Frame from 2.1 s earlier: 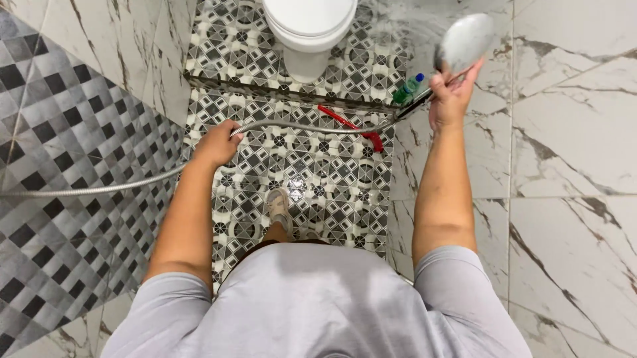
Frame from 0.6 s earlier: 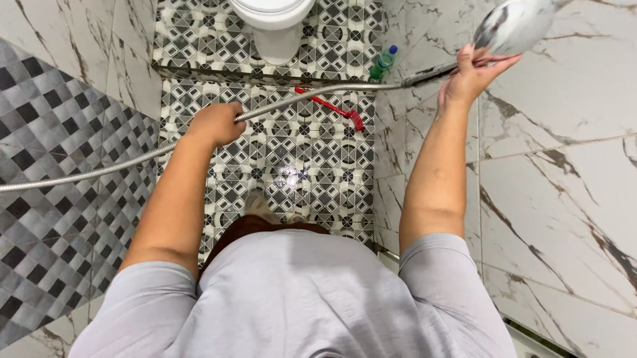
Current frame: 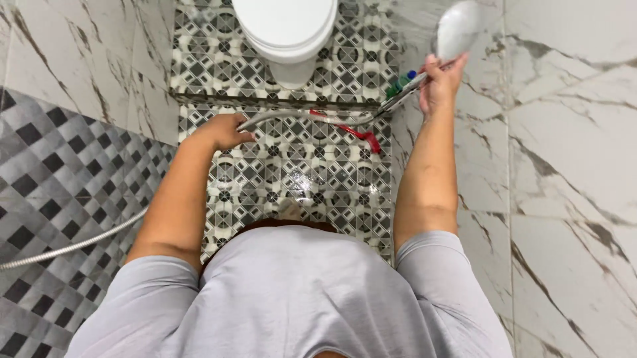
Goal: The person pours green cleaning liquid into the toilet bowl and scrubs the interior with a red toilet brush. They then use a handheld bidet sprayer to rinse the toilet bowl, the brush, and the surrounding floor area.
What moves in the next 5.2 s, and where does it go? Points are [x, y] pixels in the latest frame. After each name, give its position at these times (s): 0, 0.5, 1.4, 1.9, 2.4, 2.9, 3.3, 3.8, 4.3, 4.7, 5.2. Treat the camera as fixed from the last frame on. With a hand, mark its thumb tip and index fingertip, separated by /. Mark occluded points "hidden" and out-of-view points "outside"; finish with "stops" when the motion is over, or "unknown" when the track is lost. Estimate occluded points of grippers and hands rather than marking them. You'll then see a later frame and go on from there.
chrome handheld shower sprayer with metal hose: [454, 40] [472, 27] outside outside outside outside outside outside outside outside outside
left hand: [252, 140]/[246, 131] [253, 133]/[252, 125] [254, 119]/[251, 110] [250, 117]/[248, 109] [253, 119]/[252, 109] [255, 118]/[256, 110] [232, 119]/[232, 103] [210, 114]/[207, 98] [200, 119]/[196, 105] [193, 116]/[188, 103] [263, 108]/[265, 91]
right hand: [428, 58]/[465, 43] [443, 41]/[488, 50] [426, 16]/[465, 20] [424, 8]/[453, 7] outside/[471, 5] outside outside outside outside outside outside

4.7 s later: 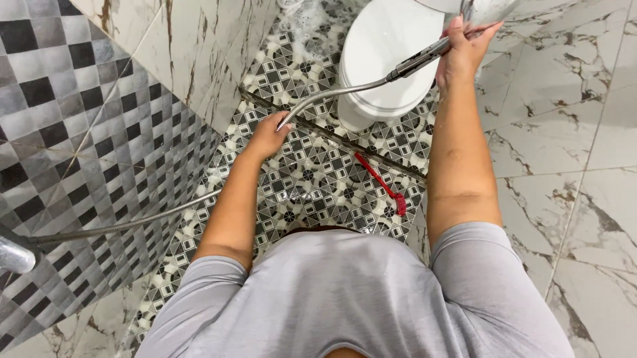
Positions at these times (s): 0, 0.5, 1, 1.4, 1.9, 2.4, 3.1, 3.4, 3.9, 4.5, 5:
chrome handheld shower sprayer with metal hose: [485, 12] [604, 87] outside [635, 144] outside [629, 154] [627, 154] [629, 160] [594, 161] [608, 146] [613, 166]
left hand: [290, 126]/[290, 113] [362, 147]/[370, 132] [398, 171]/[405, 163] [409, 185]/[411, 179] [412, 179]/[421, 173] [409, 185]/[421, 177] [412, 172]/[425, 163] [412, 163]/[423, 155] [403, 152]/[413, 146] [409, 153]/[418, 140] [407, 174]/[413, 166]
right hand: [456, 20]/[501, 15] [576, 80]/[634, 95] [623, 127]/outside [585, 148]/outside [595, 147]/outside [587, 155]/[633, 176] [581, 156]/[624, 175] [587, 157]/[622, 184] [557, 154]/[573, 163] [574, 145]/[596, 156] [570, 161]/[565, 166]

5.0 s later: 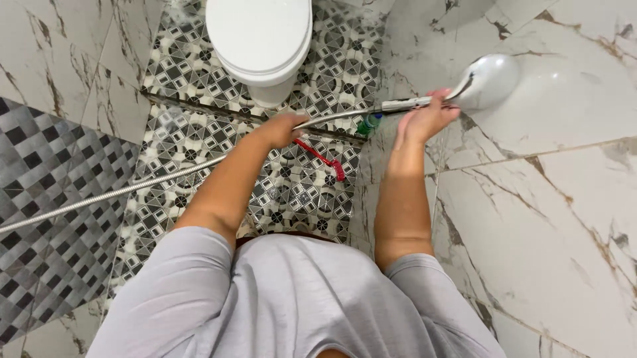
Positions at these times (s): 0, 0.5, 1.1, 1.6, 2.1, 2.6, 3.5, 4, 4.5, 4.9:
chrome handheld shower sprayer with metal hose: [481, 85] [486, 62] [493, 60] [496, 76] [490, 75] [462, 129] [468, 111] [503, 81] [496, 59] [465, 68]
left hand: [303, 134]/[309, 124] [237, 143]/[229, 143] [256, 125]/[249, 120] [261, 131]/[264, 122] [274, 141]/[277, 130] [284, 171]/[289, 160] [280, 176]/[284, 168] [281, 141]/[289, 129] [273, 129]/[274, 123] [274, 119]/[274, 115]
right hand: [446, 89]/[447, 95] [450, 79]/[453, 79] [462, 75]/[469, 69] [470, 86]/[469, 84] [468, 76]/[478, 73] [449, 129]/[456, 124] [452, 126]/[458, 122] [477, 94]/[491, 85] [470, 72]/[474, 69] [438, 77]/[441, 75]

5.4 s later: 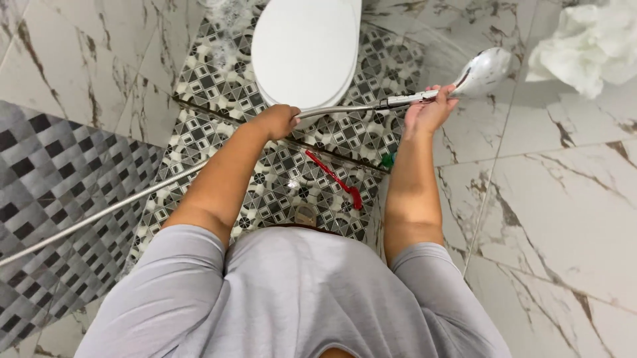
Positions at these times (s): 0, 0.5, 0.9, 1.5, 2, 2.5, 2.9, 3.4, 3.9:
chrome handheld shower sprayer with metal hose: [480, 75] [443, 13] outside outside outside outside outside [349, 41] [466, 123]
left hand: [298, 120]/[299, 116] [273, 119]/[274, 115] [236, 137]/[235, 129] [206, 147]/[205, 142] [200, 139]/[198, 123] [199, 156]/[196, 142] [183, 170]/[179, 158] [180, 185]/[180, 171] [270, 182]/[273, 171]
right hand: [451, 86]/[453, 84] [419, 37]/[417, 38] outside outside outside outside outside [354, 36]/[360, 38] [449, 130]/[462, 121]

